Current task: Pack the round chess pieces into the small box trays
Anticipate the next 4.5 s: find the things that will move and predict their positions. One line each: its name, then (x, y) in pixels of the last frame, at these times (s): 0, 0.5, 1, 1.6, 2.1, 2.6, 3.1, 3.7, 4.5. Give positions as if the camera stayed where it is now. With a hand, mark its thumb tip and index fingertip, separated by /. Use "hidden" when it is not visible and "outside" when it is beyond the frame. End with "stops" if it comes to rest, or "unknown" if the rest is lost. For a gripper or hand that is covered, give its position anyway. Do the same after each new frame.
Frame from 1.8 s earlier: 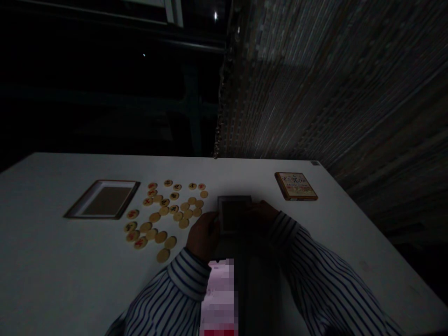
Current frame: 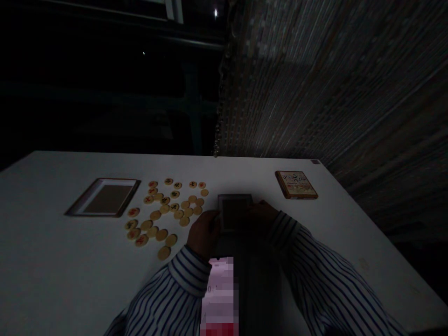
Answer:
left hand: (217, 220)/(221, 212) (217, 220)/(220, 213) (217, 220)/(220, 213) (217, 220)/(220, 212) (219, 222)/(220, 213) (236, 227)/(240, 215) (238, 230)/(242, 221) (238, 229)/(243, 220) (222, 220)/(224, 210)
right hand: (244, 225)/(242, 225) (244, 224)/(243, 225) (245, 225)/(242, 225) (255, 220)/(250, 213) (259, 231)/(253, 220) (256, 235)/(251, 222) (256, 233)/(251, 223) (256, 234)/(250, 222) (258, 231)/(252, 218)

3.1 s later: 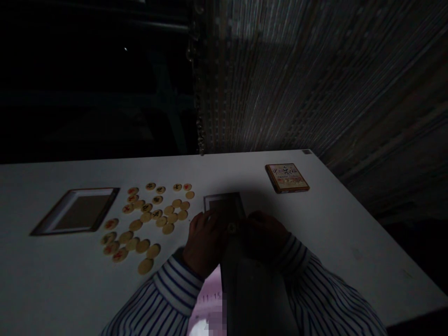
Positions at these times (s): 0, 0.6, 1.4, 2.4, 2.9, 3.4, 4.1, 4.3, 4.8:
left hand: (225, 232)/(230, 222) (225, 232)/(231, 221) (208, 224)/(211, 212) (207, 225)/(209, 213) (198, 223)/(200, 219) (185, 242)/(189, 238) (103, 257)/(108, 247) (113, 268)/(112, 255) (142, 275)/(138, 261)
right hand: (246, 234)/(240, 223) (246, 234)/(240, 222) (247, 231)/(242, 217) (246, 229)/(242, 215) (260, 214)/(258, 213) (256, 218)/(255, 217) (234, 229)/(230, 226) (211, 237)/(207, 232) (153, 255)/(153, 250)

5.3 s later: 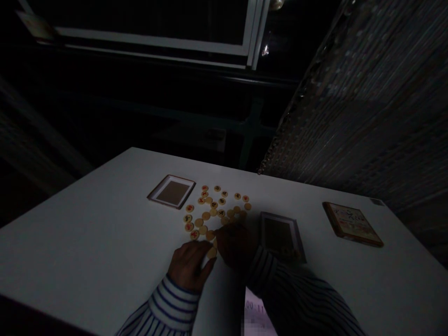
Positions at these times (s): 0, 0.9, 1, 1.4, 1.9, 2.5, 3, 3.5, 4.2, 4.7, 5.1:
round wooden chess piece with black character: (211, 252) (203, 242) (203, 241) (204, 243) (205, 244) (206, 246) (202, 246) (202, 246) hidden hidden hidden
round wooden chess piece with dark character: (217, 243) (217, 243) (217, 243) (217, 243) (217, 243) (217, 243) (217, 243) (217, 244) (219, 236) (220, 226) (218, 231)
left hand: (210, 258)/(211, 246) (202, 250)/(204, 240) (201, 248)/(203, 240) (202, 247)/(202, 244) (206, 250)/(203, 240) (205, 253)/(204, 239) (202, 250)/(200, 240) (202, 251)/(199, 241) (201, 228)/(205, 217) (214, 237)/(215, 222) (219, 237)/(218, 226)
right hand: (219, 240)/(214, 236) (219, 240)/(215, 240) (218, 242)/(213, 241) (212, 246)/(206, 243) (212, 244)/(206, 241) (213, 243)/(208, 240) (219, 240)/(218, 236) (220, 247)/(218, 240) (221, 237)/(220, 235) (223, 227)/(222, 227) (223, 228)/(221, 231)

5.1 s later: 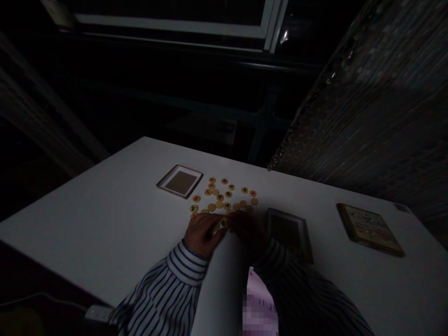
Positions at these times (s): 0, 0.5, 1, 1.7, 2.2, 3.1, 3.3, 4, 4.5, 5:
round wooden chess piece with dark character: (223, 223) (224, 224) (223, 224) (229, 225) (248, 228) hidden hidden hidden hidden hidden
left hand: (224, 229)/(223, 218) (224, 229)/(226, 220) (223, 229)/(224, 220) (229, 231)/(229, 221) (248, 235)/(248, 224) (275, 231)/(277, 222) (276, 233)/(277, 223) (274, 227)/(275, 224) (274, 227)/(275, 224) (268, 229)/(269, 223)
right hand: (229, 221)/(226, 223) (229, 220)/(226, 224) (232, 217)/(228, 221) (250, 216)/(246, 219) (278, 222)/(271, 221) (289, 229)/(284, 227) (286, 228)/(282, 227) (284, 233)/(277, 229) (281, 235)/(277, 226) (287, 234)/(282, 228)

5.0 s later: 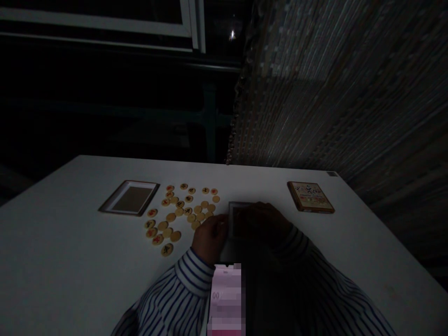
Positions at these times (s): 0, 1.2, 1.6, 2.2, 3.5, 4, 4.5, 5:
left hand: (225, 223)/(227, 217) (227, 230)/(231, 221) (226, 230)/(232, 222) (227, 230)/(231, 221) (226, 229)/(230, 220) (188, 219)/(189, 211) (173, 237)/(171, 227) (178, 241)/(176, 229)
right hand: (242, 223)/(240, 218) (245, 232)/(242, 230) (245, 233)/(242, 231) unknown

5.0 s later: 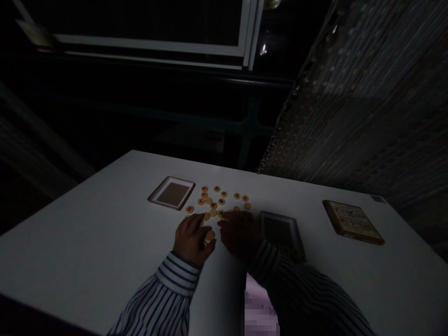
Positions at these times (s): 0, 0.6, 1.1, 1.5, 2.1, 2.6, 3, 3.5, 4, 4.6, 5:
round wooden chess piece with red character: (209, 235) (209, 230) (209, 224) (208, 224) (210, 225) (213, 230) (215, 234) (217, 239) stops
left hand: (211, 240)/(210, 229) (212, 235)/(213, 225) (209, 230)/(208, 221) (209, 227)/(209, 222) (211, 228)/(210, 225) (205, 226)/(206, 223) (188, 221)/(188, 217) (186, 221)/(188, 219) (205, 213)/(206, 210) (211, 216)/(214, 212) (213, 216)/(214, 213)
right hand: (223, 229)/(219, 225) (226, 227)/(221, 222) (226, 228)/(220, 224) (224, 230)/(218, 225) (216, 235)/(211, 225) (216, 233)/(214, 229) (218, 236)/(216, 233) (219, 242)/(216, 237) (231, 230)/(232, 227) (231, 234)/(228, 232) (230, 234)/(228, 234)

